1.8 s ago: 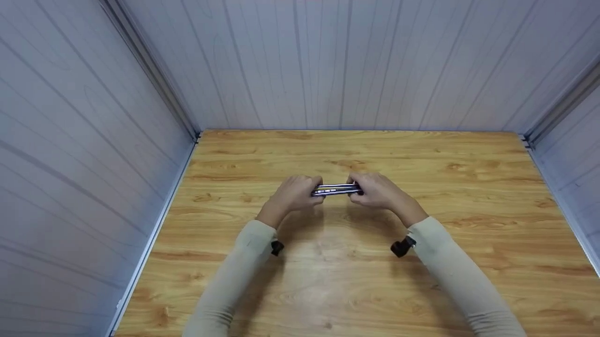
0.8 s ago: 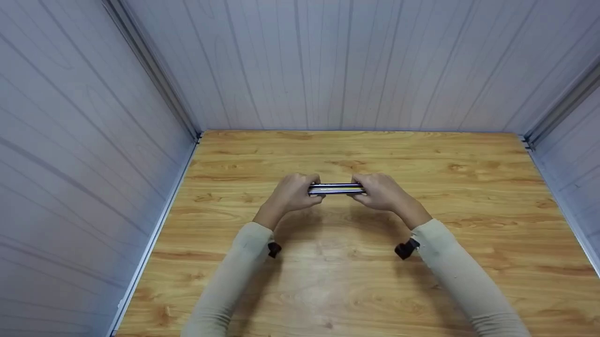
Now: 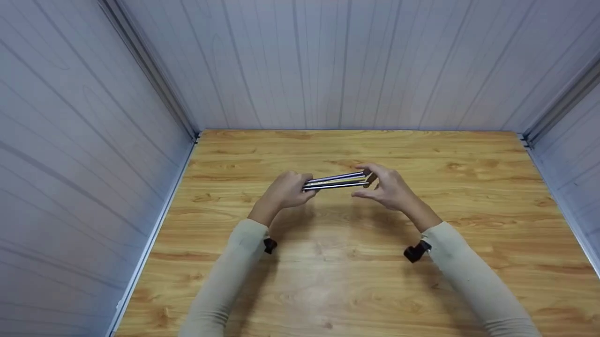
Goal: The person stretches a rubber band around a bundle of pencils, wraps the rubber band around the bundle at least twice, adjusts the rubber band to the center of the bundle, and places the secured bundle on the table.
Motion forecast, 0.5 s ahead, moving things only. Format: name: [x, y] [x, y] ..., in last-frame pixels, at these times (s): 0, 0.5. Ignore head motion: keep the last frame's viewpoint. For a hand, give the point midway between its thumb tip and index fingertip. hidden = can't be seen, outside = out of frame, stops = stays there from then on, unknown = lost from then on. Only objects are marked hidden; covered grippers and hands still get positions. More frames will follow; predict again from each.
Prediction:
right hand: [350, 180] [366, 173]

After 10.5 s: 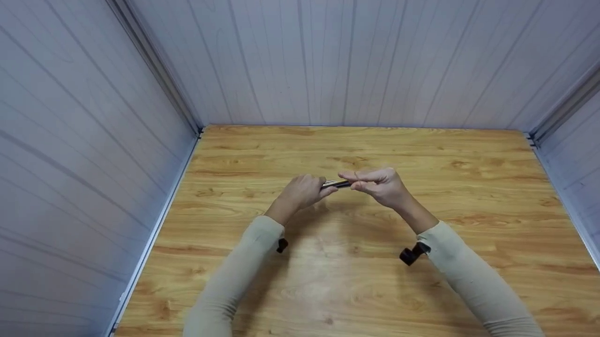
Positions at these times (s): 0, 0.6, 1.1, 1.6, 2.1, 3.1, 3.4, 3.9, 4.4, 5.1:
bundle of pencils: hidden [337, 157] [334, 157] [340, 176] [345, 182] [346, 189] [338, 176] [337, 159] [334, 151] [343, 172]
thin orange rubber band: hidden [361, 159] [368, 154] [376, 169] [364, 176] [362, 178] [358, 184] [358, 176] [371, 170] [378, 170]

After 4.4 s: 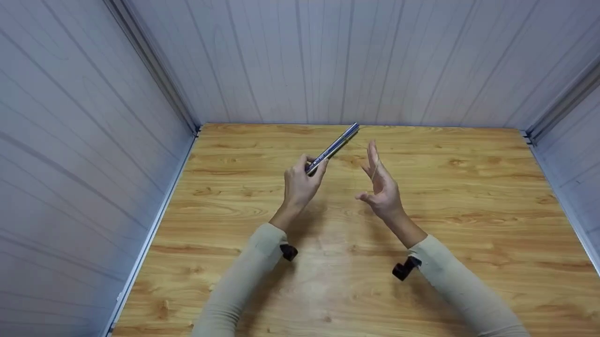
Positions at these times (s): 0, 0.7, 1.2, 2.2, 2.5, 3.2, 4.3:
bundle of pencils: [332, 150] [341, 170] [344, 176] [343, 179] [343, 180] [347, 183] [351, 182]
thin orange rubber band: [368, 168] [375, 168] [372, 175] [357, 180] [357, 181] [356, 184] [361, 182]
left hand: [319, 161] [322, 174] [324, 179] [322, 180] [322, 181] [326, 183] [332, 181]
right hand: [363, 168] [370, 162] [360, 173] [360, 178] [358, 179] [355, 181] [359, 177]

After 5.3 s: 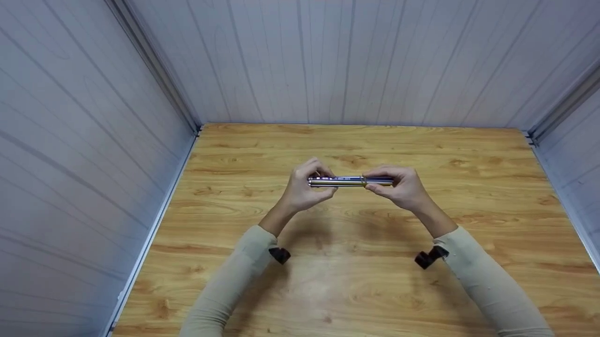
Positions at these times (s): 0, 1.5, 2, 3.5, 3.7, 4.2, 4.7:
thin orange rubber band: [364, 182] [360, 185] [359, 184] [355, 185] [354, 186] [347, 183] [348, 180]
right hand: [363, 180] [356, 184] [357, 184] [352, 184] [351, 185] [360, 182] [357, 178]

